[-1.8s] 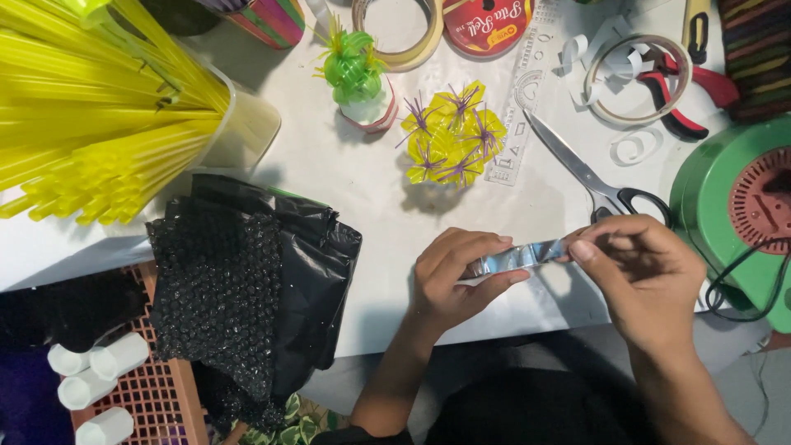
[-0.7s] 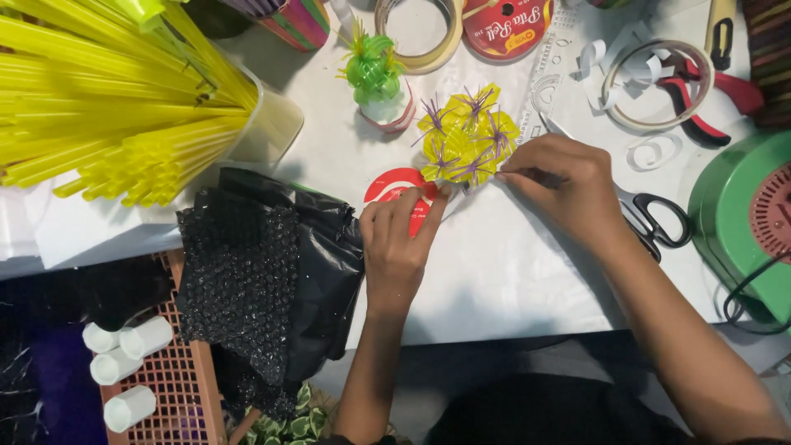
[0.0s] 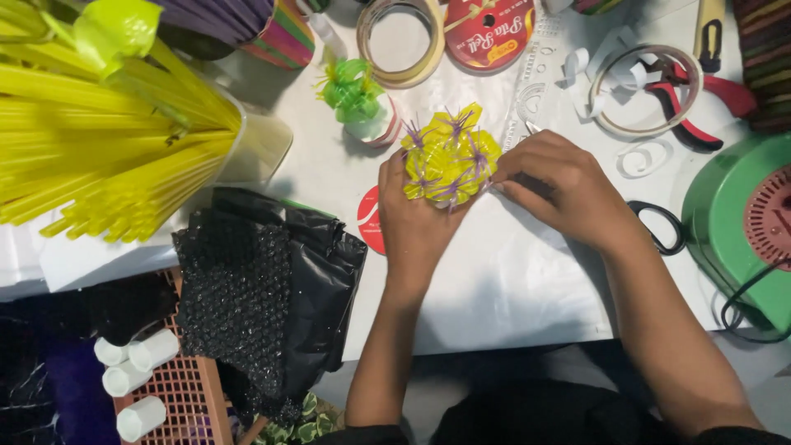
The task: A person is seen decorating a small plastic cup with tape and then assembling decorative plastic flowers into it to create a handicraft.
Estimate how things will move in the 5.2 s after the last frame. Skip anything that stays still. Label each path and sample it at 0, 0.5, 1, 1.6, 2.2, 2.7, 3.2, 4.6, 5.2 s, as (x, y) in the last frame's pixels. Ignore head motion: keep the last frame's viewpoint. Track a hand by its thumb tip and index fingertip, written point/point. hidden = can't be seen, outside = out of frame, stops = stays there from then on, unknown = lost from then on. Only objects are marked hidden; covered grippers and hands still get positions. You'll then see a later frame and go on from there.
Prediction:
silver-wrapped cup with yellow and purple plastic flowers: (449, 163) (450, 182) (427, 202) (434, 208) (426, 218) (424, 221) (421, 230) (448, 309) (431, 325)
left hand: (478, 183)/(424, 143) (475, 218)/(450, 145) (454, 233)/(431, 160) (462, 238)/(438, 164) (462, 245)/(444, 174) (470, 245)/(440, 183) (480, 252)/(416, 157) (464, 296)/(453, 231) (428, 306)/(429, 245)
right hand: (498, 182)/(495, 177) (516, 242)/(506, 224) (482, 236)/(496, 222) (483, 229)/(500, 218) (477, 224)/(495, 215) (475, 230)/(492, 208) (469, 239)/(475, 175) (460, 280)/(429, 249) (464, 307)/(448, 261)

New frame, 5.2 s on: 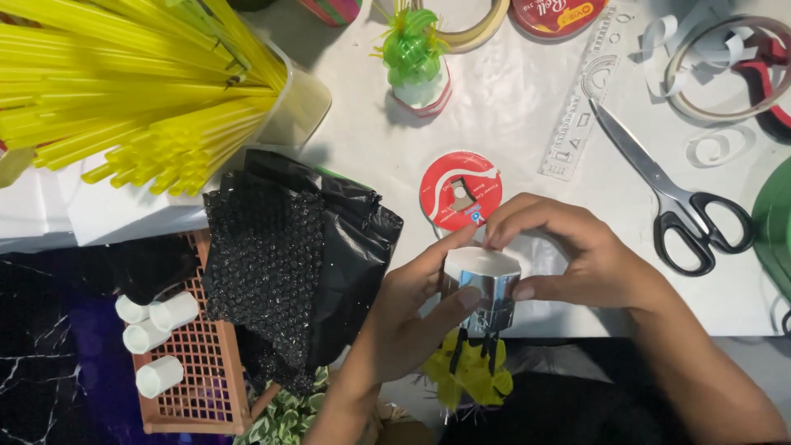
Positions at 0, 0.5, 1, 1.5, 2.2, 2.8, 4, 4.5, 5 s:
silver-wrapped cup with yellow and purple plastic flowers: (477, 311) (474, 315) (480, 320) (502, 319) (549, 310) (560, 297) (591, 318) (580, 307) (580, 301)
left hand: (474, 292)/(474, 227) (463, 298)/(466, 229) (466, 302)/(476, 232) (495, 335)/(490, 266) (544, 314)/(531, 241) (556, 307)/(553, 249) (558, 257)/(560, 259) (542, 270)/(536, 270) (541, 274)/(543, 272)
right hand: (512, 295)/(498, 245) (513, 281)/(518, 269) (523, 276)/(511, 257) (534, 279)/(540, 261) (576, 317)/(560, 268) (575, 314)/(563, 268) (613, 316)/(593, 264) (593, 304)/(584, 262) (589, 297)/(583, 259)

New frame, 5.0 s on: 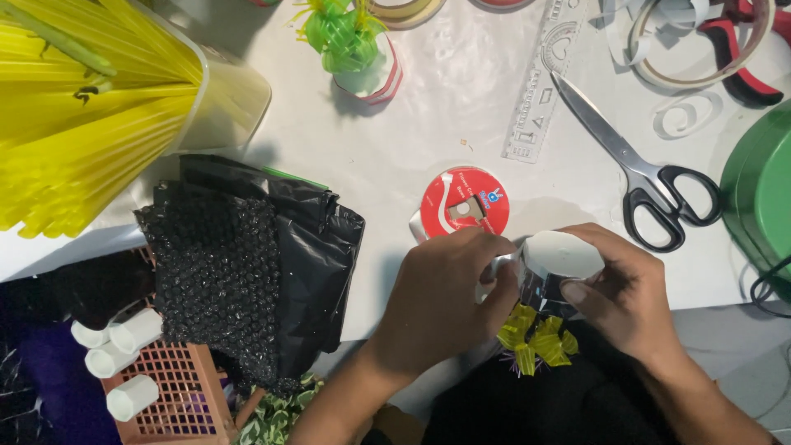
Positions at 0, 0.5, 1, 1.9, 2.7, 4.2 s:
silver-wrapped cup with yellow and purple plastic flowers: (552, 288) (551, 281) (553, 269) (562, 264) (502, 201) (434, 175)
left hand: (509, 268)/(511, 265) (506, 268)/(492, 277) (517, 270)/(516, 258) (543, 338)/(547, 193) (485, 255)/(444, 150) (451, 229)/(409, 186)
right hand: (561, 284)/(554, 244) (555, 274)/(554, 239) (550, 262)/(552, 234) (554, 279)/(557, 237) (500, 247)/(553, 178) (477, 234)/(481, 210)

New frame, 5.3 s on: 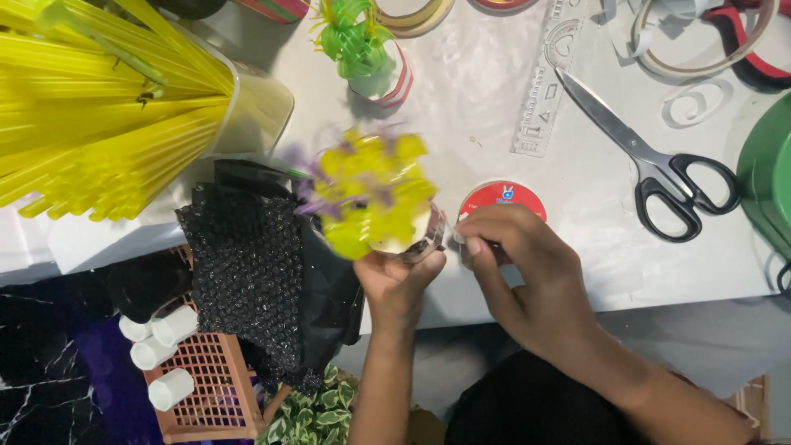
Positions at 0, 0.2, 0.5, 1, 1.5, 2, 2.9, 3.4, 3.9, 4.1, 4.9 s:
silver-wrapped cup with yellow and purple plastic flowers: (389, 213) (395, 214) (394, 226) (396, 246) (411, 244) (417, 244) (427, 244) (430, 243) (433, 247) stops
left hand: (444, 253)/(408, 208) (455, 249)/(422, 199) (465, 241)/(399, 197) (467, 250)/(406, 203) (467, 236)/(404, 201) (476, 240)/(409, 205) (473, 224)/(410, 207) (439, 225)/(406, 212) (476, 223)/(415, 214) (470, 224)/(411, 215) (491, 240)/(408, 220)
right hand: (478, 243)/(463, 230) (479, 246)/(466, 228) (469, 263)/(455, 232) (484, 257)/(475, 249) (486, 246)/(488, 241) (483, 247)/(491, 232) (489, 232)/(488, 229) (489, 226)/(499, 235) (488, 227)/(510, 241) (486, 229)/(504, 240) (486, 233)/(496, 240)

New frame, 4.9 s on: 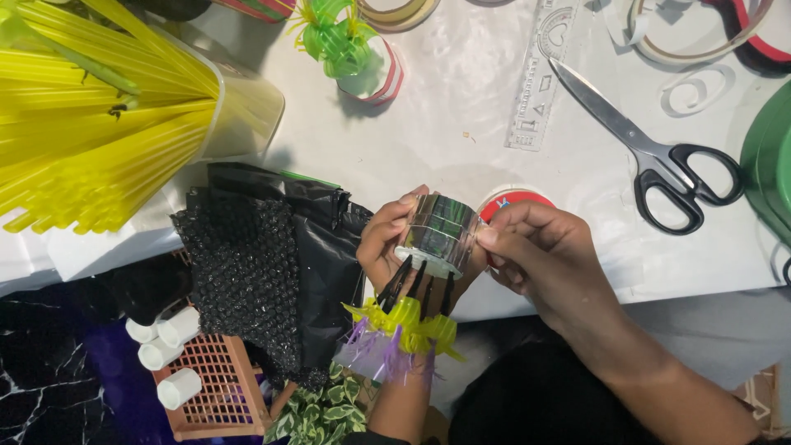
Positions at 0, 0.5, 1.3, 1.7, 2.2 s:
silver-wrapped cup with yellow and purple plastic flowers: (429, 257) (431, 257) (433, 253) (439, 240) (454, 191)
left hand: (485, 244)/(401, 225) (483, 240)/(403, 225) (420, 248)/(401, 226) (423, 245)/(418, 206) (494, 199)/(468, 143)
right hand: (483, 234)/(493, 241) (483, 232)/(490, 231) (482, 229)/(484, 224) (486, 221)/(488, 232) (514, 203)/(502, 213)

